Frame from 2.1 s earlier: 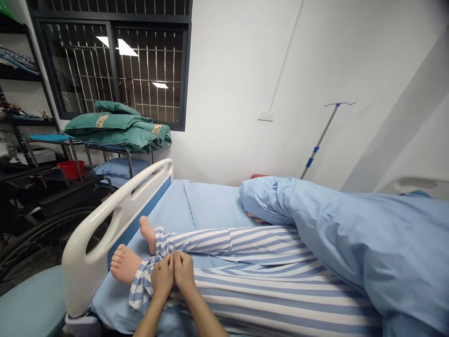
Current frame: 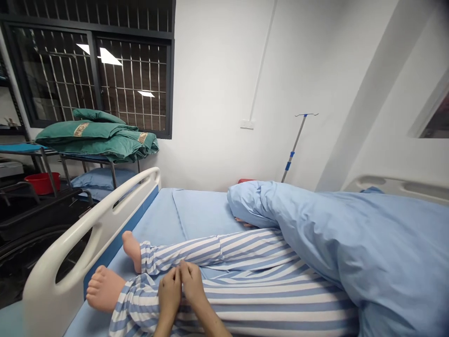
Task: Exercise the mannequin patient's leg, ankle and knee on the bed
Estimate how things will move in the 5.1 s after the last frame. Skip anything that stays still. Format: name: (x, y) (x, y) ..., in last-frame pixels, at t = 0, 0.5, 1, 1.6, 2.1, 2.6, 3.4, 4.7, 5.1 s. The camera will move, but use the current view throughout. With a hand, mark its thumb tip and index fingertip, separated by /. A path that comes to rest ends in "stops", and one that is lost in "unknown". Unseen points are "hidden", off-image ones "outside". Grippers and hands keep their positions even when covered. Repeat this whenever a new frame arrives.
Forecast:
left hand: (180, 265)/(183, 276) (180, 266)/(183, 273) (187, 264)/(191, 273) (188, 269)/(191, 275) (192, 255)/(193, 268) (193, 266)/(198, 276) (203, 257)/(203, 271) (209, 258)/(212, 272) (212, 265)/(215, 275)
right hand: (181, 259)/(182, 276) (181, 264)/(179, 278) (189, 257)/(190, 270) (191, 264)/(191, 278) (197, 262)/(195, 276) (196, 262)/(197, 277) (208, 262)/(207, 279) (218, 261)/(211, 274) (95, 276)/(109, 289)

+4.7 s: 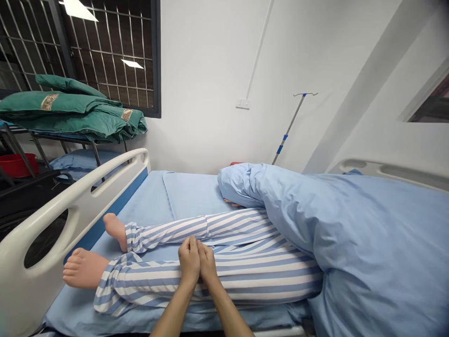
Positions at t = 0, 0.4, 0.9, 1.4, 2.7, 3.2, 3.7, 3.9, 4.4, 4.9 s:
left hand: (192, 237)/(195, 250) (195, 244)/(198, 253) (197, 246)/(198, 256) (201, 240)/(202, 252) (206, 236)/(207, 248) (207, 245)/(210, 254) (210, 248)/(213, 257) (215, 244)/(216, 256) (217, 249)/(219, 257) (218, 250)/(219, 260)
right hand: (201, 240)/(194, 252) (62, 262)/(79, 274) (200, 245)/(194, 256) (208, 244)/(201, 256) (141, 246)/(140, 263) (128, 255)/(138, 272) (216, 246)/(212, 259) (219, 244)/(214, 253) (221, 248)/(214, 254) (224, 248)/(220, 259)

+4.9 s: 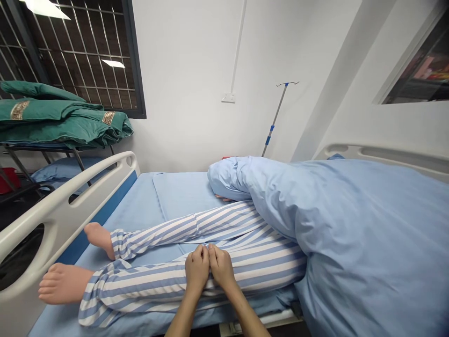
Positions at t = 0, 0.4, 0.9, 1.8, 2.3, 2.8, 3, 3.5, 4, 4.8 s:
left hand: (205, 248)/(207, 257) (209, 244)/(211, 256) (210, 248)/(212, 256) (216, 242)/(219, 251) (214, 249)/(216, 255) (215, 250)/(217, 255) (215, 250)/(217, 256) (219, 245)/(222, 255) (217, 250)/(219, 257) (227, 242)/(228, 256)
right hand: (209, 245)/(207, 256) (212, 242)/(207, 251) (45, 289)/(59, 301) (221, 243)/(216, 254) (219, 243)/(221, 257) (220, 244)/(221, 257) (221, 243)/(221, 257) (227, 240)/(229, 255) (222, 243)/(224, 257) (232, 242)/(231, 255)

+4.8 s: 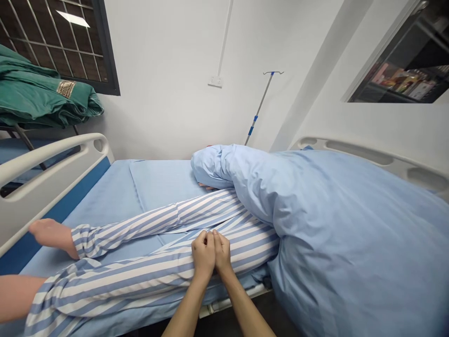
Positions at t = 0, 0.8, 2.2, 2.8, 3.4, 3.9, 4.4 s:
left hand: (208, 233)/(209, 246) (201, 239)/(203, 250) (94, 265)/(97, 270) (89, 261)/(96, 264) (91, 260)/(103, 262) (102, 267)/(110, 262) (89, 250)/(89, 269)
right hand: (214, 232)/(212, 245) (209, 233)/(210, 246) (98, 265)/(107, 280) (85, 259)/(84, 277) (88, 262)/(87, 278) (90, 267)/(93, 283) (102, 254)/(105, 272)

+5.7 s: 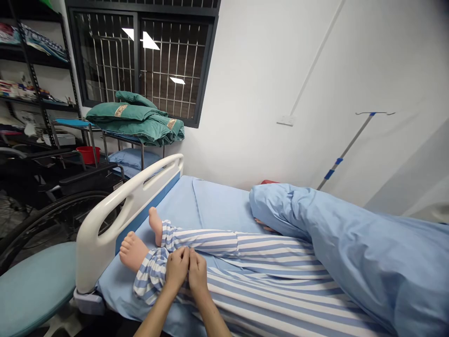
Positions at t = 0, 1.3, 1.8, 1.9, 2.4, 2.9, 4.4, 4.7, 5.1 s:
left hand: (188, 248)/(188, 259) (192, 254)/(192, 265) (198, 252)/(197, 265) (197, 253)/(197, 266) (197, 254)/(199, 266) (202, 248)/(201, 261) (211, 249)/(210, 263) (211, 256)/(210, 270) (211, 258)/(210, 272)
right hand: (191, 250)/(187, 262) (196, 251)/(194, 265) (201, 249)/(199, 264) (200, 250)/(198, 264) (200, 251)/(198, 266) (208, 250)/(206, 265) (215, 254)/(213, 269) stops

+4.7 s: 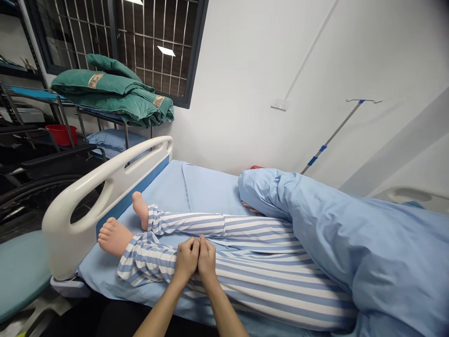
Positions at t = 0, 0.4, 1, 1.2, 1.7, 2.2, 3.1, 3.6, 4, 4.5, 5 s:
left hand: (197, 240)/(196, 253) (197, 242)/(196, 255) (205, 236)/(202, 250) (204, 234)/(202, 247) (205, 242)/(207, 253) (208, 246)/(208, 256) (214, 244)/(216, 256) (215, 245)/(214, 258) (223, 238)/(221, 252) (223, 245)/(223, 259) (224, 247)/(224, 260)
right hand: (201, 237)/(199, 251) (200, 238)/(199, 253) (207, 238)/(203, 251) (210, 238)/(208, 253) (208, 238)/(207, 252) (212, 240)/(209, 254) (217, 237)/(216, 252) (220, 244)/(215, 257) (207, 234)/(201, 251) (144, 218)/(144, 235) (228, 246)/(223, 258)

